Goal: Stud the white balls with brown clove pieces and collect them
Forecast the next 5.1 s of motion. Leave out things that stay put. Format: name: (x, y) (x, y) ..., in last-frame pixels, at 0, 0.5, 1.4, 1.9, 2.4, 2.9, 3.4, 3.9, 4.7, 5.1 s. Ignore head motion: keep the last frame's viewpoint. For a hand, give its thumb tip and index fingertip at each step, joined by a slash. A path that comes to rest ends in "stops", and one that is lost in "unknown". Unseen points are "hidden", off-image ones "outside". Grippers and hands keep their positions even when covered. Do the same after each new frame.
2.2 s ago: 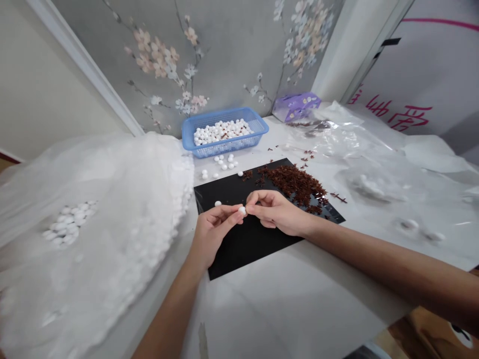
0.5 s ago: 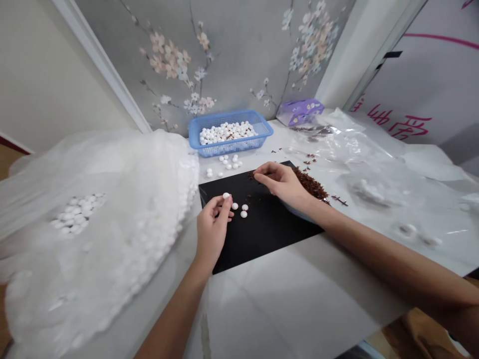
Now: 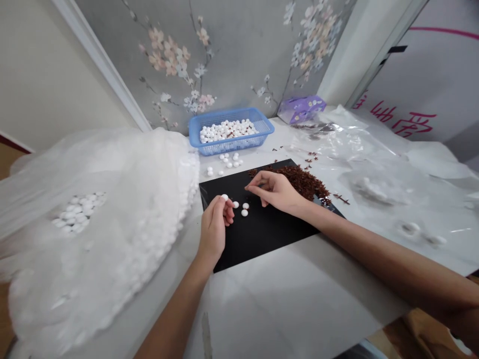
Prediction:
white ball: hidden hidden hidden hidden hidden hidden (226, 173) (246, 207) stops
brown clove piece: (246, 188) (243, 192) (241, 204) (242, 206) (239, 206) hidden hidden hidden hidden hidden
left hand: (224, 197)/(234, 209) (233, 201)/(232, 222) (238, 203)/(234, 223) (239, 203)/(236, 222) (238, 204)/(237, 221) (235, 206)/(237, 221) (234, 217)/(231, 224) (249, 206)/(250, 203) stops
right hand: (248, 189)/(251, 190) (248, 196)/(243, 192) (247, 211)/(240, 202) (244, 213)/(240, 207) (243, 212)/(243, 209) (240, 196)/(240, 191) (222, 180)/(220, 177) (252, 214)/(250, 210) (268, 182)/(264, 186) (268, 184)/(264, 182)

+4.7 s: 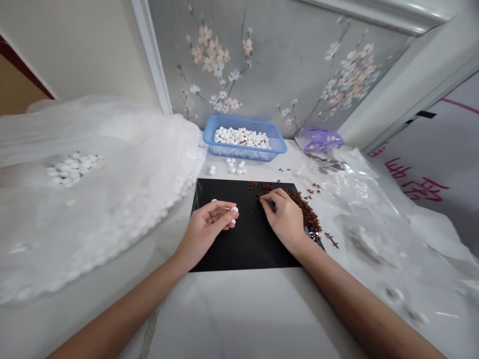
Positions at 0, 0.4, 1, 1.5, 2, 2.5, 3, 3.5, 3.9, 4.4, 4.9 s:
white ball: (235, 210) (237, 213) (243, 217) (245, 219) (244, 218) (242, 217) (231, 209) (234, 221) (239, 228) stops
white ball: hidden hidden hidden hidden hidden hidden hidden (242, 172) (240, 185) (239, 213) (231, 206)
brown clove piece: (259, 198) (259, 196) (254, 207) (250, 212) (246, 214) (244, 215) hidden hidden hidden hidden hidden
left hand: (238, 212)/(238, 208) (240, 214)/(239, 210) (245, 219)/(242, 217) (246, 220)/(246, 219) (244, 218)/(244, 219) (242, 217)/(243, 218) (236, 211)/(232, 213) (234, 223)/(234, 224) (241, 234)/(239, 227) (241, 219)/(243, 214) (234, 208)/(231, 203)
right hand: (265, 199)/(260, 200) (264, 200)/(261, 197) (258, 208)/(257, 208) (255, 214)/(252, 214) (249, 224)/(249, 217) (246, 222)/(243, 219) (246, 200)/(243, 196) (242, 174)/(241, 172) (240, 185)/(242, 183) (240, 214)/(243, 212) (244, 213)/(241, 208)

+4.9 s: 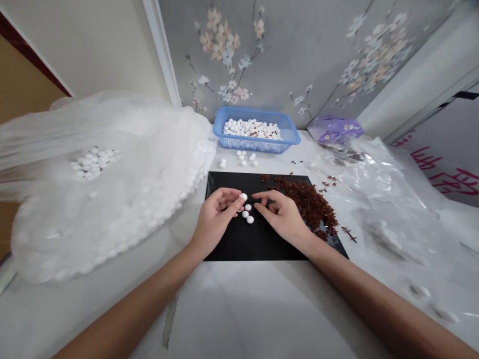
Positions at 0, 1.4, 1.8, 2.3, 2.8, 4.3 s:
white ball: (243, 197) (251, 210) (249, 206) (248, 205) (250, 208) hidden
left hand: (246, 199)/(243, 195) (256, 214)/(252, 212) (253, 211)/(249, 211) (253, 212)/(248, 212) (252, 208)/(247, 208) (246, 203)/(249, 200)
right hand: (255, 205)/(252, 200) (262, 211)/(257, 210) (253, 218)/(255, 207) (254, 216)/(250, 210) (250, 216)/(249, 208) (251, 206)/(252, 202)

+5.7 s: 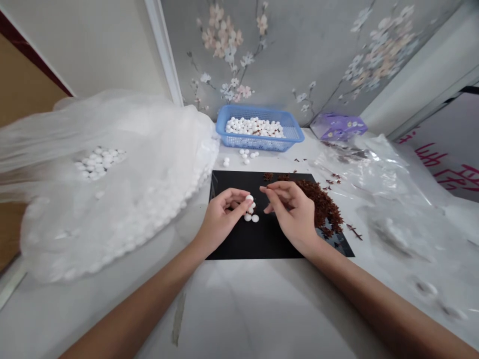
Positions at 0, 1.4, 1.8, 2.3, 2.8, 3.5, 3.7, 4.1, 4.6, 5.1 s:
white ball: hidden hidden hidden hidden hidden hidden hidden hidden (223, 159) (241, 178)
brown clove piece: (261, 188) (255, 199) (254, 201) hidden hidden hidden hidden hidden hidden hidden
left hand: (253, 200)/(251, 197) (254, 202)/(255, 202) (253, 203)/(255, 203) (255, 203)/(258, 199) (249, 197)/(248, 193) (245, 198)/(244, 189) (232, 191)/(231, 182) (221, 181)/(227, 174) (224, 165)/(226, 163) (242, 181)/(240, 174)
right hand: (269, 192)/(270, 190) (258, 208)/(254, 202) (257, 207)/(252, 204) (256, 207)/(257, 195) (275, 189)/(275, 183) (273, 187)/(276, 188) (277, 188)/(277, 187) (281, 185)/(276, 183) (281, 184)/(273, 183) (268, 183)/(262, 188)

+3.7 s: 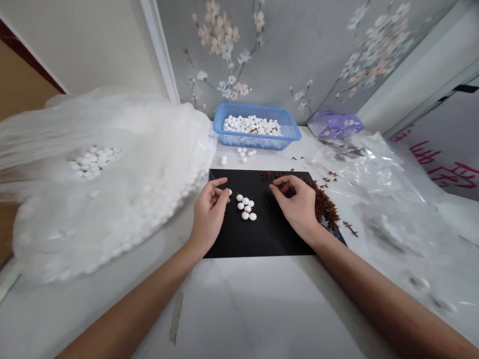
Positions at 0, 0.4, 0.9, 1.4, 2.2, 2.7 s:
white ball: hidden hidden (220, 158) (237, 177) (247, 188) (250, 189)
brown clove piece: (270, 185) (275, 179) (272, 177) (263, 182) (261, 184) (259, 187)
left hand: (229, 190)/(229, 181) (218, 180)/(224, 173) (221, 163)/(224, 161) (239, 180)/(237, 173) (248, 190)/(248, 185) (249, 191)/(249, 186)
right hand: (274, 186)/(274, 185) (278, 183)/(273, 181) (278, 182)/(270, 181) (265, 181)/(259, 187) (263, 180)/(259, 190) (262, 182)/(261, 191)

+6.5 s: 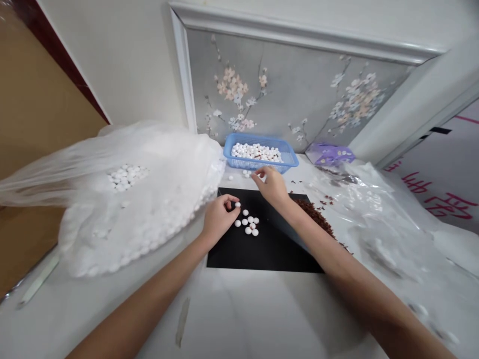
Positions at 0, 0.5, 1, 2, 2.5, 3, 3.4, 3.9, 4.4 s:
white ball: (254, 176) (253, 210) (246, 202) (252, 206) (255, 208) (254, 210) (252, 209) (252, 211) (251, 200)
brown clove piece: hidden hidden (268, 197) (260, 203) (259, 205) (258, 207) (256, 207) hidden hidden
left hand: (238, 207)/(240, 203) (259, 213)/(261, 207) (251, 203)/(251, 199) (255, 207)/(256, 203) (256, 209)/(259, 203) (256, 211)/(261, 205) (256, 210)/(258, 206) (253, 212)/(256, 208) (237, 189)/(242, 188)
right hand: (254, 176)/(254, 177) (260, 217)/(256, 212) (271, 199)/(268, 199) (263, 202)/(261, 206) (261, 204)/(259, 208) (260, 206)/(261, 210) (257, 206)/(262, 209) (266, 201)/(261, 194) (268, 198)/(265, 197)

